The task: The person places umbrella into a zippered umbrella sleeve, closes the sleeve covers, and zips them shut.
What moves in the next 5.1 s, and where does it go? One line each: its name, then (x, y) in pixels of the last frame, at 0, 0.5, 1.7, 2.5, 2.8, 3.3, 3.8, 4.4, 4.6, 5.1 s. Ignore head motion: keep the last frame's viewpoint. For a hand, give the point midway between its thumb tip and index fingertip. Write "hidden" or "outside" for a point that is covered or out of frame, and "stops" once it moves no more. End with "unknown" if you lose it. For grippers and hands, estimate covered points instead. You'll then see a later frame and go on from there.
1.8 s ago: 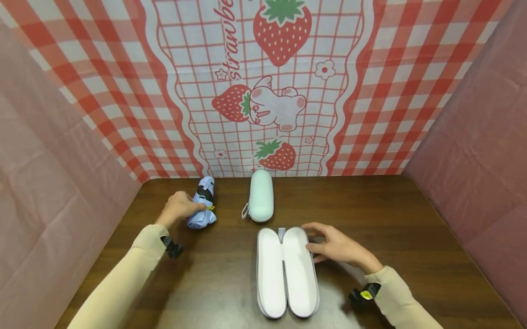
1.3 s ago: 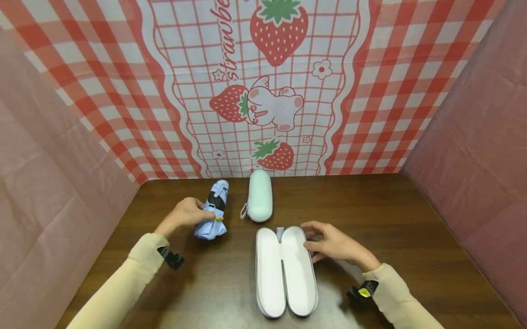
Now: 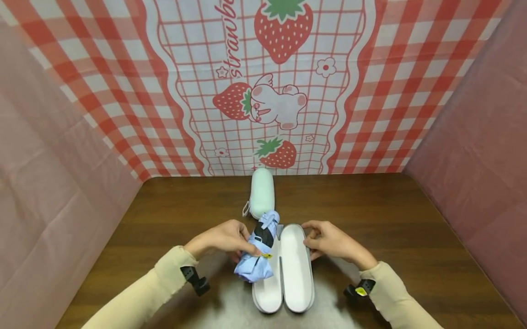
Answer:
folded light blue umbrella: (260, 248) (269, 254) (268, 261) (264, 262) (265, 263) (263, 263) (263, 263) hidden hidden hidden
light blue zippered umbrella case: (282, 268) (279, 267) (280, 264) (278, 263) (278, 264) (274, 262) stops
left hand: (258, 250) (266, 258) (285, 253) (269, 240) (266, 242) (257, 242) (258, 242) (262, 245) (264, 248) (267, 250)
right hand: (306, 234) (304, 232) (305, 231) (303, 232) (304, 234) (297, 241) (290, 243) (282, 248) stops

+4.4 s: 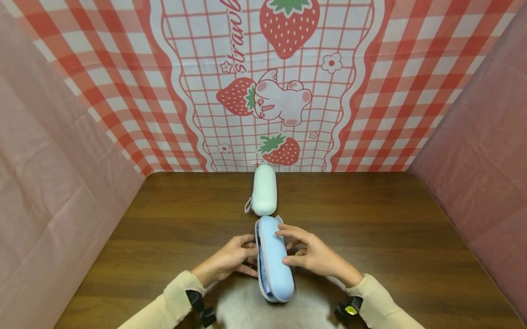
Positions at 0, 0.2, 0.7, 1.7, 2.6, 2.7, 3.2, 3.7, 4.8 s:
light blue zippered umbrella case: (274, 259) (275, 259) (274, 259) (271, 254) (275, 243) (274, 242) (273, 237) (271, 236) (269, 233)
left hand: (264, 243) (266, 245) (269, 247) (274, 239) (277, 226) (276, 226) (273, 221) (273, 221) (270, 218)
right hand: (284, 246) (283, 247) (281, 246) (278, 243) (292, 222) (293, 221) (293, 222) (294, 223) (292, 227)

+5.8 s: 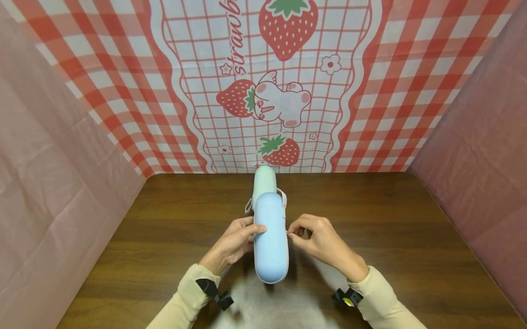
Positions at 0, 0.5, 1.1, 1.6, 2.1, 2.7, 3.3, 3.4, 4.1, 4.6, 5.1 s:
light blue zippered umbrella case: (271, 238) (269, 237) (266, 241) (265, 238) (267, 237) (267, 237) (266, 236) (265, 236) (265, 235) (263, 232) (262, 229)
left hand: (272, 223) (270, 222) (268, 225) (266, 223) (266, 222) (267, 221) (266, 221) (266, 221) (266, 220) (263, 217) (261, 215)
right hand: (295, 233) (292, 232) (290, 238) (289, 240) (290, 243) (292, 246) (291, 247) (291, 247) (291, 250) (291, 255) (291, 259)

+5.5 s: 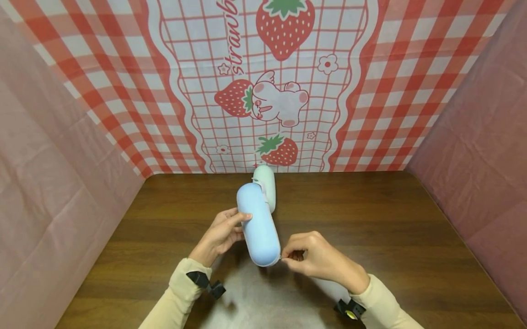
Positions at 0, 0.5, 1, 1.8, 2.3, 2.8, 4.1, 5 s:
light blue zippered umbrella case: (259, 225) (258, 222) (257, 222) (265, 222) (270, 220) (281, 223) (285, 261) (282, 259)
left hand: (257, 212) (256, 210) (256, 210) (261, 210) (257, 208) (238, 191) (295, 242) (293, 243)
right hand: (288, 260) (285, 263) (288, 254) (281, 233) (291, 231) (309, 220) (303, 225) (295, 204)

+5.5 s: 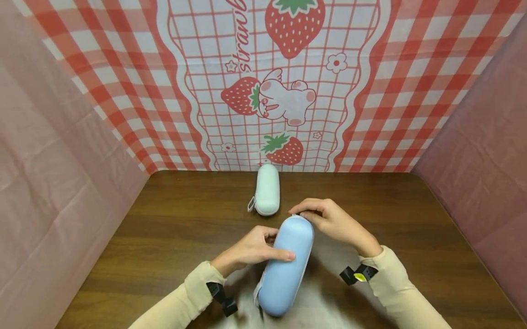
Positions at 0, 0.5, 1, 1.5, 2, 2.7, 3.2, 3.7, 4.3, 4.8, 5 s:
light blue zippered umbrella case: (286, 265) (287, 269) (287, 273) (286, 272) (287, 266) (288, 267) (288, 265) (286, 256) stops
left hand: (298, 247) (299, 251) (299, 258) (299, 252) (297, 246) (297, 246) (294, 245) (291, 231) (292, 228) stops
right hand: (300, 214) (301, 216) (302, 223) (304, 220) (307, 217) (308, 218) (307, 218) (308, 212) (311, 212) stops

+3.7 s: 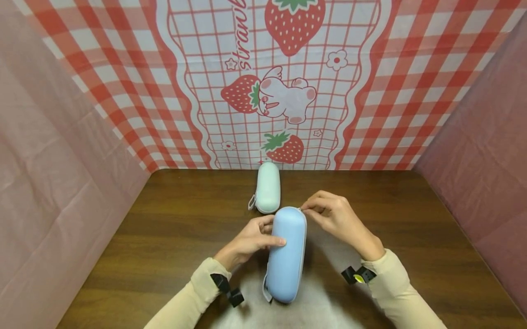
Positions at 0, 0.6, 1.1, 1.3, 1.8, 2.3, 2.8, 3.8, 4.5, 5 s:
light blue zippered umbrella case: (287, 254) (288, 252) (288, 249) (286, 251) (284, 249) (286, 249) (284, 248) (282, 244) stops
left hand: (291, 229) (292, 226) (290, 224) (290, 224) (289, 225) (289, 225) (289, 224) (285, 221) stops
right hand: (309, 210) (311, 210) (311, 213) (311, 214) (310, 214) (311, 213) (310, 213) (304, 216) (307, 221) (307, 225)

